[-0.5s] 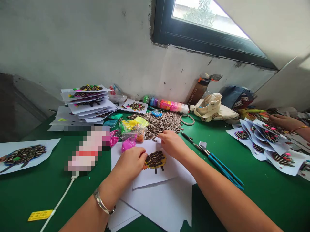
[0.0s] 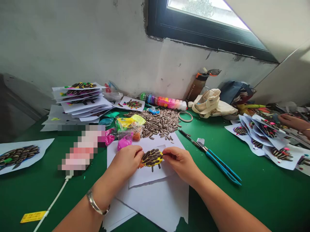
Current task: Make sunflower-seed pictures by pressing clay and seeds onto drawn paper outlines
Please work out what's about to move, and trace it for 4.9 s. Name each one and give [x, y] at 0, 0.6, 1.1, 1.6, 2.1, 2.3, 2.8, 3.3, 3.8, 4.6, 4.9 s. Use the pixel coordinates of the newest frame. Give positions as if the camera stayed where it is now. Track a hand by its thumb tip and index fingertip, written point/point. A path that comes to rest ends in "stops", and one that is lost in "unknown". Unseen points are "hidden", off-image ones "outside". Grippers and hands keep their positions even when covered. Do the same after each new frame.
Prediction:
right hand: [165, 156]/[162, 157] [163, 157]/[159, 159] [166, 156]/[164, 160] [167, 157]/[163, 160] [165, 158]/[163, 163] [165, 159]/[163, 164] [166, 161]/[165, 166] [166, 158]/[164, 161] [173, 143]/[169, 146] [170, 137]/[168, 141] [171, 138]/[168, 138]

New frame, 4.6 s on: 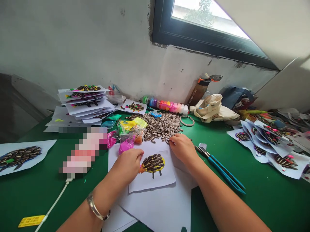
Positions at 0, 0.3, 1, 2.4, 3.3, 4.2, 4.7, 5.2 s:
striped sunflower seed: hidden [171, 137] [164, 157] [168, 151] [168, 159] [163, 158] [164, 161] hidden
right hand: [171, 141]/[170, 145] [173, 142]/[170, 143] [169, 154]/[165, 158] [172, 152]/[169, 155] [172, 160]/[168, 160] [168, 160]/[166, 163] [169, 161]/[168, 166] [170, 159]/[167, 163]

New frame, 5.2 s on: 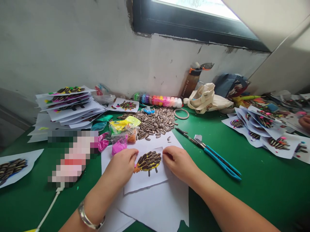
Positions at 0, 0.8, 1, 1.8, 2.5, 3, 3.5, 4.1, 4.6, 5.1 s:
left hand: [135, 153]/[139, 154] [135, 154]/[140, 155] [135, 154]/[140, 156] [131, 162]/[134, 166] [134, 165]/[136, 174] [135, 166]/[137, 173] [136, 166]/[135, 174] [135, 163]/[136, 170] [134, 167]/[136, 173] [125, 148]/[128, 151]
right hand: [165, 156]/[163, 160] [166, 156]/[162, 160] [165, 157]/[162, 161] [168, 150]/[165, 154] stops

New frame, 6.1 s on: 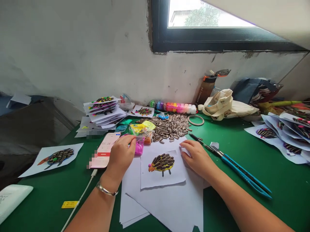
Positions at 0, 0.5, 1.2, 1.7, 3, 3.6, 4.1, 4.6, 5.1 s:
bag of yellow clay: [137, 128] [137, 128] [137, 128] [137, 128] hidden [136, 117] [134, 138] [107, 128] [119, 132]
bag of green clay: hidden hidden hidden hidden hidden [129, 135] [132, 127] [135, 120] [137, 115]
left hand: [134, 139]/[137, 137] [136, 139]/[138, 138] [136, 139]/[139, 139] [135, 142]/[139, 144] [111, 129]/[115, 131] [121, 132]/[124, 131] [138, 137]/[141, 137] [115, 129]/[119, 130] [126, 132]/[129, 136]
right hand: [183, 152]/[179, 146] [182, 150]/[176, 148] [184, 148]/[179, 144] [181, 151]/[175, 150] [130, 130]/[133, 129] [141, 112]/[140, 114] [148, 129]/[147, 132] [130, 130]/[132, 126] [140, 116]/[140, 116]

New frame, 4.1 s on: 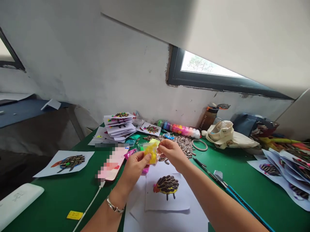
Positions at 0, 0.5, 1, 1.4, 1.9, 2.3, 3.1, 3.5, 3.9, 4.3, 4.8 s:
bag of yellow clay: [151, 153] [132, 143] [138, 147] [146, 149] stops
bag of green clay: [145, 143] [148, 137] [149, 132] [169, 155] [166, 169] [166, 171] [174, 168] [173, 170] [170, 174] [169, 171] [172, 172]
left hand: [152, 153]/[153, 154] [133, 142]/[134, 144] [141, 147]/[141, 151] [149, 155]/[147, 147] [170, 168]/[166, 161] [169, 168]/[167, 163] [176, 176]/[175, 178] [173, 176]/[178, 182] [166, 171]/[166, 182] [169, 172]/[170, 183] [174, 177]/[170, 161]
right hand: [160, 147]/[158, 149] [140, 144]/[141, 141] [152, 133]/[151, 133] [175, 153]/[175, 149] [174, 161]/[174, 165] [178, 162]/[175, 170] [170, 168]/[172, 176] [170, 169]/[174, 180] [177, 175]/[181, 181] [176, 173]/[169, 167] [179, 166]/[178, 166]

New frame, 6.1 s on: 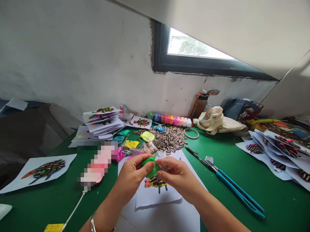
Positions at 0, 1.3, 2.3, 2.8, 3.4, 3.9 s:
bag of green clay: [152, 167] [151, 166] [153, 168] [154, 167] [136, 151] [134, 150]
left hand: [156, 162]/[156, 158] [158, 167]/[155, 158] [160, 172]/[159, 165] [159, 169]/[157, 160] [140, 152]/[137, 146] [138, 150]/[133, 142]
right hand: [157, 174]/[153, 168] [160, 173]/[159, 174] [160, 174]/[164, 174] [167, 162]/[171, 164] [170, 152]/[167, 158] [167, 156]/[169, 162]

